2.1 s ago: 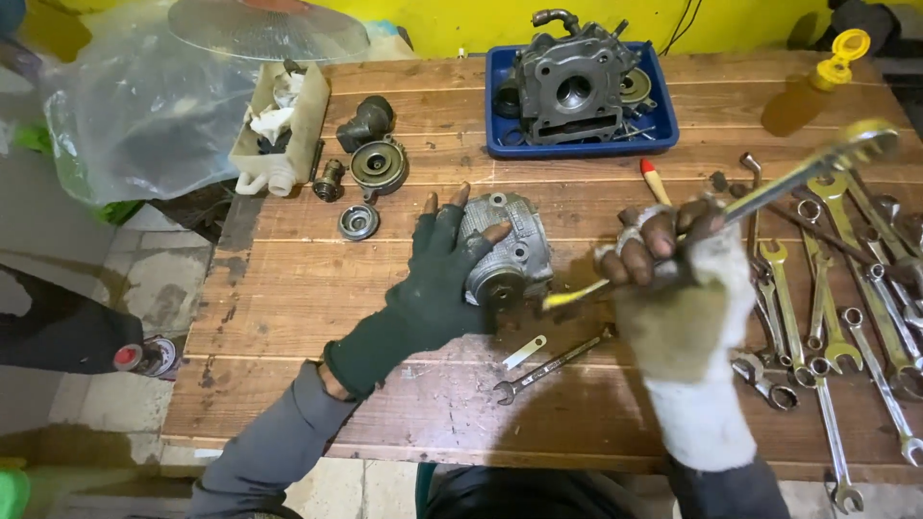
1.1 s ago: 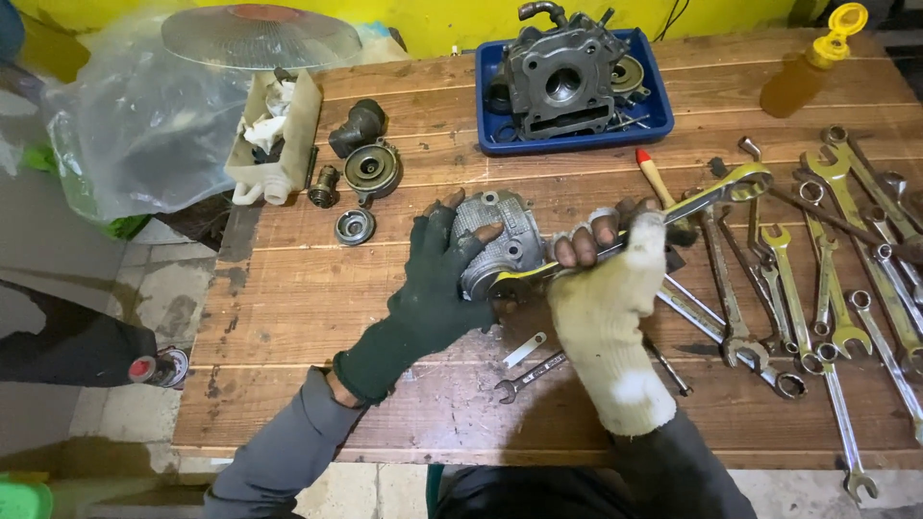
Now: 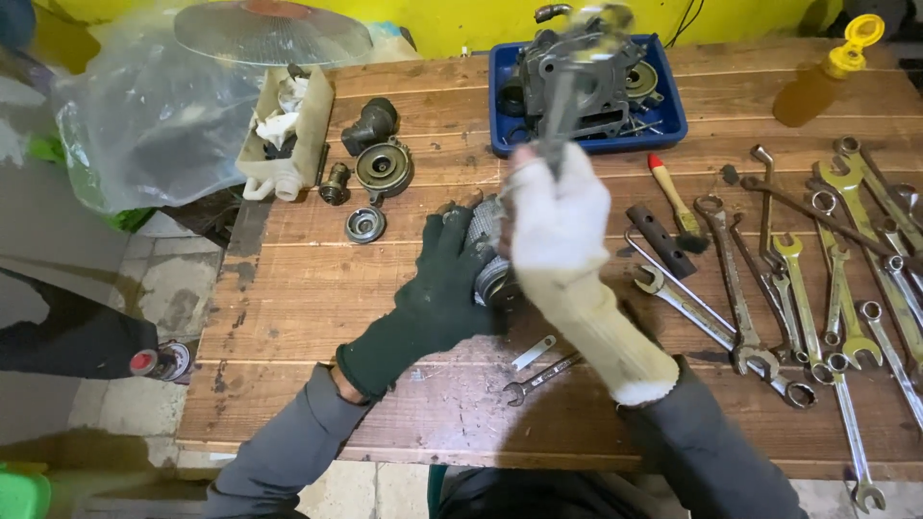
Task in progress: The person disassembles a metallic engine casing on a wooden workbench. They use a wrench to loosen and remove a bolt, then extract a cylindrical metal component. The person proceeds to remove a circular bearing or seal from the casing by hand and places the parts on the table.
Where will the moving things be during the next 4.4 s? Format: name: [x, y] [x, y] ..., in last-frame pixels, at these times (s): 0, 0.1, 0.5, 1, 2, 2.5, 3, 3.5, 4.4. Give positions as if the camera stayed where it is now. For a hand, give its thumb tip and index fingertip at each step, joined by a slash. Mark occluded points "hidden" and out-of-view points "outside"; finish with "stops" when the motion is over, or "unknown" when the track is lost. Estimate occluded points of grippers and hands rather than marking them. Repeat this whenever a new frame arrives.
grey finned engine casing: [490, 248] [495, 247] [516, 242] [512, 250] [513, 242] stops
large combination wrench: [551, 151] [493, 156] [361, 315] [633, 256] [652, 294] [670, 305] stops
round metal screw cap: [499, 287] [502, 286] [512, 282] [517, 284] [517, 284] [530, 273] [533, 273] stops
left hand: [513, 277]/[507, 218] [511, 273]/[504, 215] [523, 293]/[515, 217] [505, 312]/[512, 236] [531, 299]/[512, 226] [517, 285]/[507, 227] [518, 288]/[509, 229] [523, 294]/[508, 230] [516, 288]/[508, 230]
right hand: [524, 152]/[515, 160] [465, 184]/[460, 180] [363, 335]/[380, 302] [636, 282]/[616, 258] [627, 296]/[632, 278] [512, 301]/[547, 250] [512, 298]/[548, 254] [514, 301]/[532, 263] [503, 300]/[546, 255]

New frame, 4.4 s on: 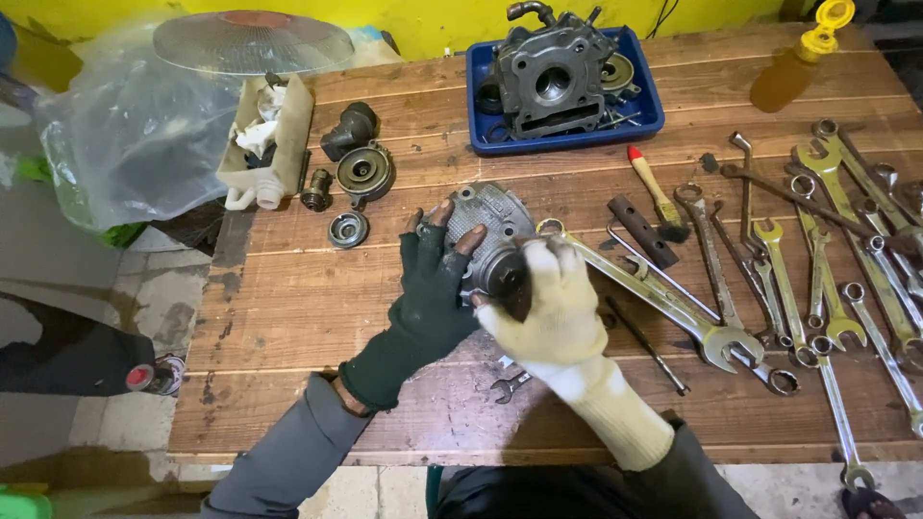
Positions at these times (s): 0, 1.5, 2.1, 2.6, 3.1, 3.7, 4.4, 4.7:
grey finned engine casing: [492, 239] [492, 239] [492, 239] [492, 239] [484, 240] [492, 240] [452, 207] [467, 232]
round metal screw cap: [506, 274] [544, 269] [332, 209] [311, 235] [305, 239] stops
left hand: [494, 284]/[483, 226] [489, 297]/[476, 247] [330, 201]/[331, 191] [301, 225]/[287, 222] [443, 250]/[424, 194] [504, 284]/[464, 204] [423, 174]/[409, 150] [435, 177]/[429, 193]
right hand: [484, 297]/[523, 249] [524, 307]/[575, 248] [519, 313]/[549, 259] [566, 266]/[556, 244] [499, 284]/[501, 268] [538, 252]/[545, 230] [509, 260]/[514, 204] [513, 249]/[518, 213]

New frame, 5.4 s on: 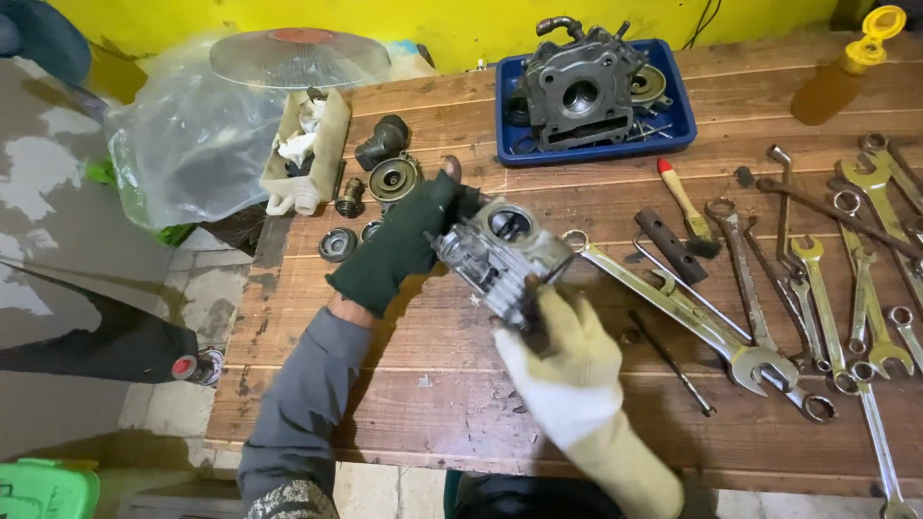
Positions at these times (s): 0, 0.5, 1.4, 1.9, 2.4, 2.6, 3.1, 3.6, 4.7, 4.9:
grey finned engine casing: [502, 259] [505, 261] [503, 261] [504, 268] [505, 268] [508, 267] [511, 265] [510, 262] [515, 240] [515, 239]
thin dark engine valve: hidden hidden [474, 286] [394, 288] [394, 261] [393, 250] [393, 225] stops
left hand: [461, 152]/[490, 214] [446, 149]/[498, 188] [474, 283]/[472, 273] [391, 288]/[392, 289] [361, 204]/[353, 196] [362, 216]/[365, 204] [391, 230]/[387, 211] [522, 305]/[468, 204] [491, 237]/[453, 194] [485, 235]/[451, 185]
right hand: [501, 325]/[534, 291] [495, 296]/[533, 238] [499, 297]/[527, 245] [499, 297]/[531, 249] [501, 297]/[532, 249] [498, 298]/[538, 238] [573, 260]/[570, 239] [552, 256]/[556, 239] [540, 312]/[550, 282] [536, 315]/[537, 283]

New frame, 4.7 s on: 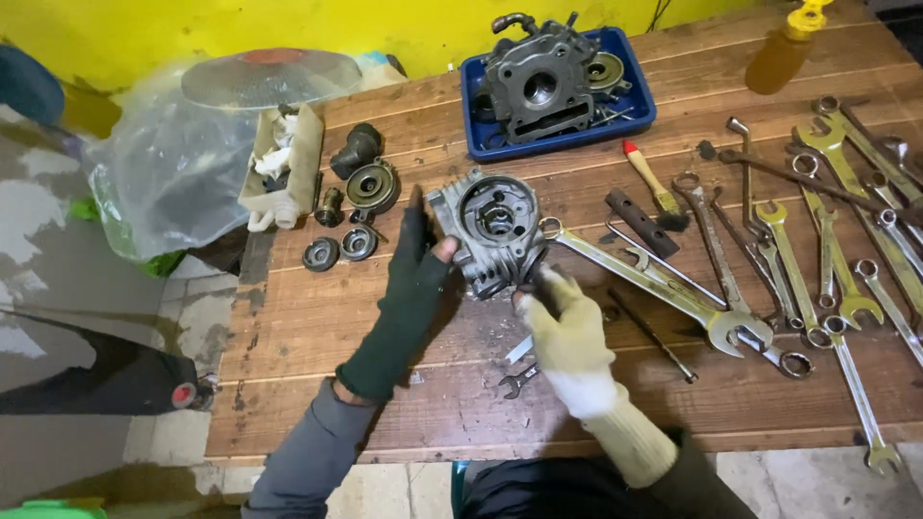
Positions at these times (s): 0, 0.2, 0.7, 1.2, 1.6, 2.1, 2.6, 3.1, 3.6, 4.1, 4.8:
grey finned engine casing: [487, 231] [487, 229] [494, 229] [503, 222] [504, 223] [504, 221] [503, 223] [508, 224] [499, 239] [506, 240] [505, 232]
thin dark engine valve: hidden hidden hidden [461, 240] [384, 225] [328, 221] [334, 236] [339, 252] stops
left hand: [461, 229]/[423, 191] [454, 227]/[420, 183] [458, 261]/[452, 241] [454, 244]/[457, 236] [352, 221]/[352, 219] [314, 212]/[318, 213] [349, 210]/[340, 202] [460, 202]/[464, 177] [470, 234]/[455, 215] [454, 232]/[453, 239] [438, 228]/[432, 214]
right hand: [515, 296]/[525, 268] [513, 300]/[513, 270] [508, 284]/[513, 259] [526, 270]/[521, 258] [520, 263]/[516, 251] [520, 262]/[518, 248] [521, 265]/[520, 251] [518, 262]/[524, 253] [524, 260]/[536, 242] [554, 207]/[561, 209] [556, 195]/[556, 207]

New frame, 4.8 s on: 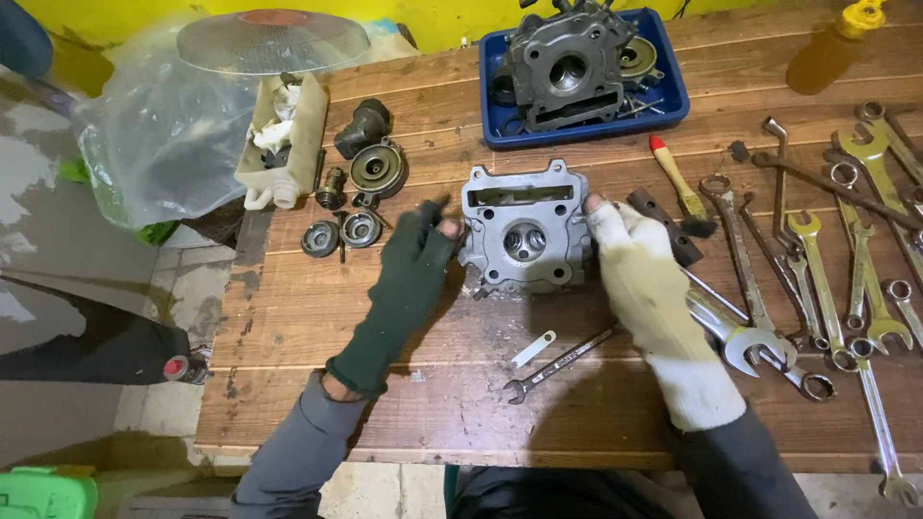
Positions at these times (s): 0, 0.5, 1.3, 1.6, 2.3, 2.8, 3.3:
grey finned engine casing: [524, 231] [527, 234] [529, 233] [529, 216] [530, 204] [527, 214] [523, 239]
left hand: [452, 221]/[444, 204] [505, 183]/[498, 169] [493, 180]/[501, 192] [496, 156]/[494, 190] [499, 143]/[512, 158] [488, 161]/[476, 196] [482, 193]/[489, 203]
right hand: [586, 195]/[581, 206] [584, 204]/[594, 201] [615, 328]/[638, 293] [617, 390]/[634, 369] [597, 396]/[610, 371] [596, 392]/[608, 369] [597, 385]/[608, 363]

